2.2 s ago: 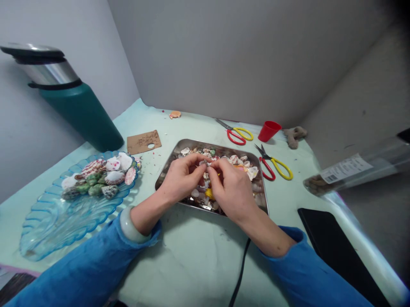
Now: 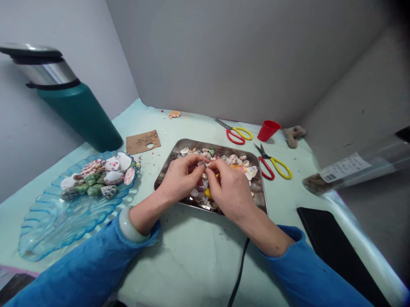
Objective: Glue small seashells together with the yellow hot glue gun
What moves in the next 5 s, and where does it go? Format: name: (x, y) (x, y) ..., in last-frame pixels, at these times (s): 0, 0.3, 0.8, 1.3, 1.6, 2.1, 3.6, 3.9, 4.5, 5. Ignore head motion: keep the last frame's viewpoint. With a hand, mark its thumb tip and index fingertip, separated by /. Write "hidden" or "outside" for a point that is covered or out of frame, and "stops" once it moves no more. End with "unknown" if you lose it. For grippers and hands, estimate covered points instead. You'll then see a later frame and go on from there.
right hand: (210, 170)/(209, 174) (210, 169)/(209, 173) (211, 169)/(210, 173) (210, 170)/(210, 172) (209, 171)/(208, 172) (211, 171)/(209, 171) (212, 173)/(210, 173) (213, 172)/(210, 172) (212, 172)/(209, 172) (212, 172)/(202, 160)

